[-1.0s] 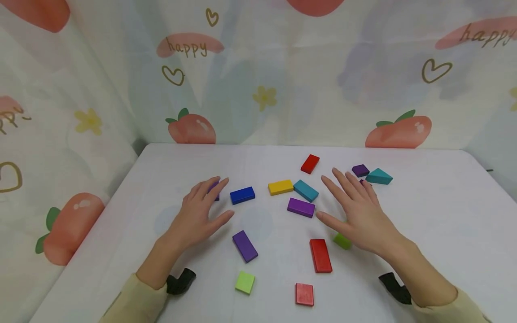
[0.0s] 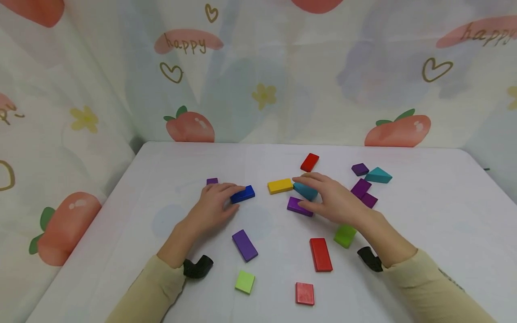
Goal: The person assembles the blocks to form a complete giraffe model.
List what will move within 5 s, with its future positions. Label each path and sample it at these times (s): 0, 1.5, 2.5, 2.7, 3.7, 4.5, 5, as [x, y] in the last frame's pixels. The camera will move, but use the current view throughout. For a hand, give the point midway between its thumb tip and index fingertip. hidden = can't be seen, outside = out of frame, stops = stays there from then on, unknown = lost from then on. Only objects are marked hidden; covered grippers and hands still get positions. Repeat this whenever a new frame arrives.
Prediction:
blue rectangular block: [243, 194] [245, 208] [256, 226] [256, 229] [258, 232] stops
bright purple rectangular block: [299, 206] [301, 206] [265, 207] [261, 210] [258, 217] [259, 221] [259, 221]
left hand: [251, 197] [248, 208] [257, 226] [257, 228] [258, 236] [262, 234] [263, 235]
right hand: [306, 192] [313, 208] [280, 207] [276, 211] [274, 215] [278, 210] [296, 195]

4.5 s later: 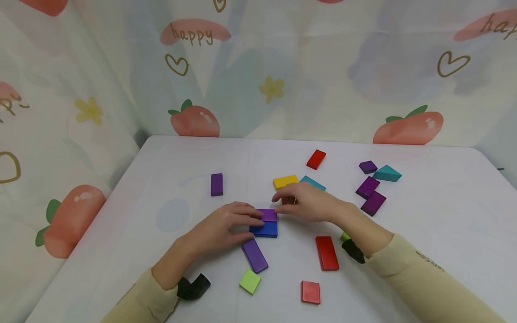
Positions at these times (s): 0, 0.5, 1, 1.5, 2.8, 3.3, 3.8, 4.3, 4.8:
teal rectangular block: [313, 183] [312, 184] [311, 185] [313, 185] [289, 235] stops
right hand: [284, 207] [303, 192] [318, 187] [322, 188] [300, 238] [299, 238] [302, 218] [301, 184] [300, 183]

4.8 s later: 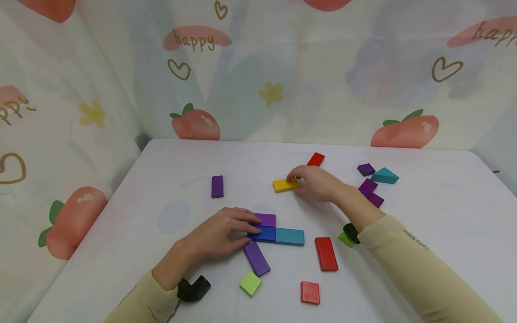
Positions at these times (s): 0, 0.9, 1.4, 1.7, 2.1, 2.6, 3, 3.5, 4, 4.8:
yellow rectangular block: [285, 185] [291, 191] [292, 212] [290, 218] stops
right hand: [299, 185] [305, 193] [307, 213] [304, 218] [303, 216] [302, 219] [301, 219] [300, 220] [301, 214] [312, 231]

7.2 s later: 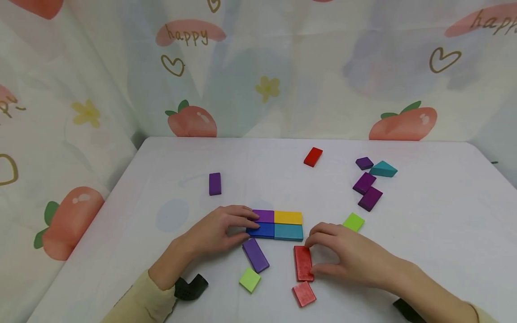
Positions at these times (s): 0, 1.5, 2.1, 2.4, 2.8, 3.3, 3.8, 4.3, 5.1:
long red rectangular block: [304, 263] [298, 259] stops
right hand: [314, 262] [303, 235] [302, 232] [303, 231] [301, 254] [298, 242] stops

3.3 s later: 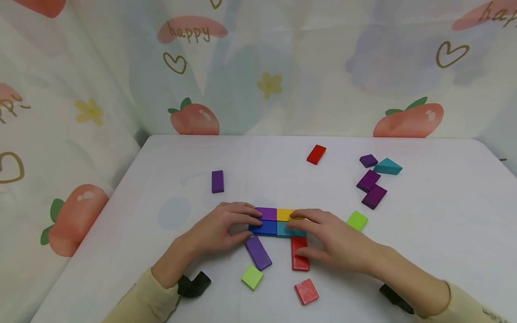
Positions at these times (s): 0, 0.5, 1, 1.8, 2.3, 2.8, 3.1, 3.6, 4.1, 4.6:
lime green square block: [252, 277] [252, 277] [252, 277] [252, 277] [252, 277] [252, 277] [252, 277] [252, 277] [252, 277] [250, 291]
left hand: [266, 230] [272, 248] [275, 258] [264, 262] [264, 266] [262, 259] [262, 258] [263, 257] [263, 255] [261, 284]

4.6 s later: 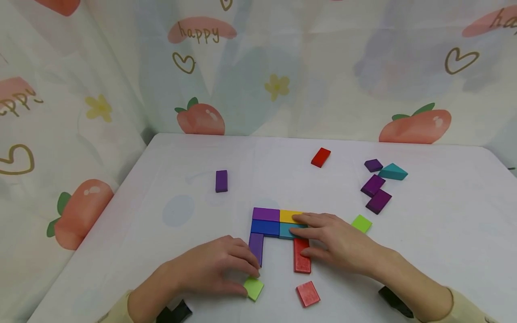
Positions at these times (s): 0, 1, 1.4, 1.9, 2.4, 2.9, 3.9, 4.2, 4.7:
lime green square block: [254, 288] [252, 283] [254, 278] stops
right hand: [304, 242] [304, 242] [304, 242] [303, 242] [303, 242] [304, 242] [305, 246] [308, 270] [316, 300]

